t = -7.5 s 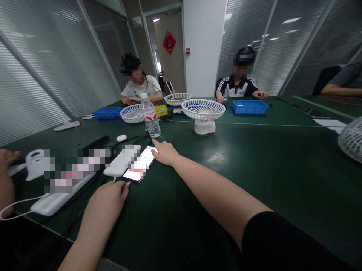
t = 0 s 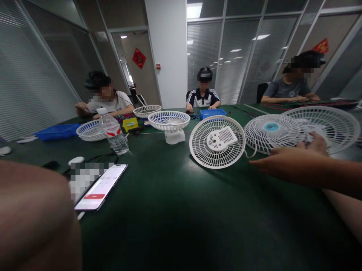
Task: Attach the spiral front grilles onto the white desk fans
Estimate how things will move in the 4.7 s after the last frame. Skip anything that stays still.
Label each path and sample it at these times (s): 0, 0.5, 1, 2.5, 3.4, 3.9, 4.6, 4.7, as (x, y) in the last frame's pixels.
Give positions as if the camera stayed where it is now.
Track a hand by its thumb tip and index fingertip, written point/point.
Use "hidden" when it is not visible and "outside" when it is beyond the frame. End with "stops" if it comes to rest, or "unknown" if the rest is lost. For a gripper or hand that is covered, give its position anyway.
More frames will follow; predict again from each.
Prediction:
white spiral front grille with blue center: hidden hidden (272, 129) (327, 166) (191, 225) (191, 225) (208, 245) (208, 249)

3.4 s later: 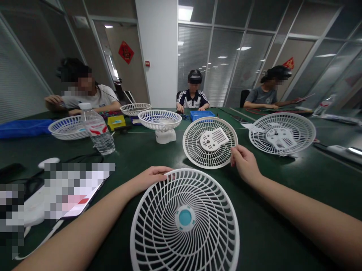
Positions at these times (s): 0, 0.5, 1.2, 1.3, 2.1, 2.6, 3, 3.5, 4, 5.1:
white spiral front grille with blue center: (185, 221) (186, 221) (204, 235) (205, 239) (208, 233) stops
white fan body with motor and cord: (210, 142) (208, 142) (208, 141) (208, 142) (194, 146) (191, 148) (195, 150) (195, 149) (195, 148) (192, 143)
left hand: (168, 178)/(177, 173) (171, 175)/(176, 173) (188, 190)/(192, 196) (186, 183)/(192, 189) (189, 173)/(185, 175) (186, 172)/(180, 173) (189, 177)/(185, 178) (188, 172)/(184, 175) (187, 170)/(180, 175) (180, 157)/(177, 163)
right hand: (233, 147)/(235, 157) (230, 147)/(228, 150) (224, 151)/(223, 154) (222, 153)/(223, 155) (210, 177)/(206, 174) (212, 165)/(219, 148) (212, 173)/(215, 152) (213, 169)/(216, 158) (213, 170)/(215, 155) (219, 164)/(218, 156)

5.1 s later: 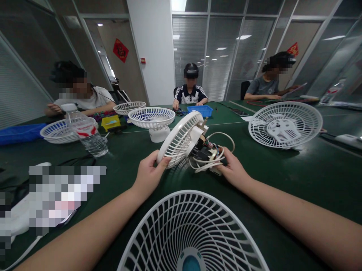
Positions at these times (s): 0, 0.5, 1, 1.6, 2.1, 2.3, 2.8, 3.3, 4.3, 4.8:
white fan body with motor and cord: (184, 141) (177, 143) (164, 138) (162, 138) (161, 137) (159, 137) (159, 137) (159, 137) (161, 138) (163, 138)
left hand: (168, 157)/(166, 163) (163, 151)/(159, 163) (144, 139)/(146, 148) (142, 138)/(145, 145) (141, 137)/(143, 145) (139, 136)/(141, 143) (138, 136)/(142, 145) (138, 137)/(142, 147) (140, 140)/(144, 148) (142, 142)/(146, 148)
right hand: (212, 162)/(212, 154) (209, 167)/(206, 154) (213, 159)/(206, 154) (228, 146)/(218, 147) (234, 145)/(224, 143) (235, 146)/(225, 142) (234, 145)/(223, 142) (225, 146)/(216, 145) (221, 172)/(208, 156) (204, 168)/(200, 162)

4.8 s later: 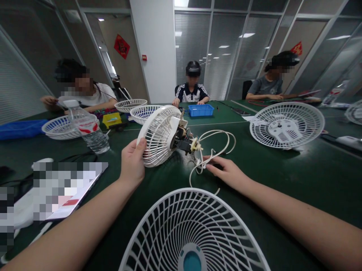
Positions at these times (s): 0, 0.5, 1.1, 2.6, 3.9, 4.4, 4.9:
white fan body with motor and cord: (165, 136) (173, 140) (172, 140) (162, 137) (161, 136) (170, 138) (179, 144)
left hand: (144, 139)/(148, 145) (158, 150)/(161, 152) (153, 145)/(156, 148) (129, 135)/(135, 137) (130, 134)/(137, 135) (146, 140)/(150, 144) (159, 149)/(165, 147)
right hand: (206, 166)/(201, 161) (215, 161)/(208, 160) (213, 162)/(212, 146) (209, 183)/(195, 168) (209, 180)/(193, 169) (208, 171)/(207, 163) (206, 174)/(215, 170)

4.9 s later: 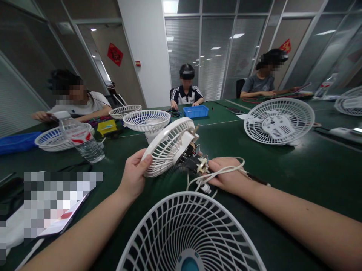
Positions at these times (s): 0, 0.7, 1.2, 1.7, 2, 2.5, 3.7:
white fan body with motor and cord: (173, 148) (173, 147) (173, 147) (182, 149) (181, 151) (181, 154) (194, 158)
left hand: (151, 155)/(158, 152) (153, 157)/(160, 154) (153, 157)/(159, 156) (175, 169)/(169, 174) (180, 177)/(172, 178) (183, 188)/(174, 183) (179, 185)/(175, 189)
right hand: (202, 176)/(211, 171) (203, 172)/(209, 173) (204, 170)/(212, 171) (207, 163)/(208, 164) (206, 165)/(207, 165) (208, 168)/(207, 167) (223, 161)/(226, 132)

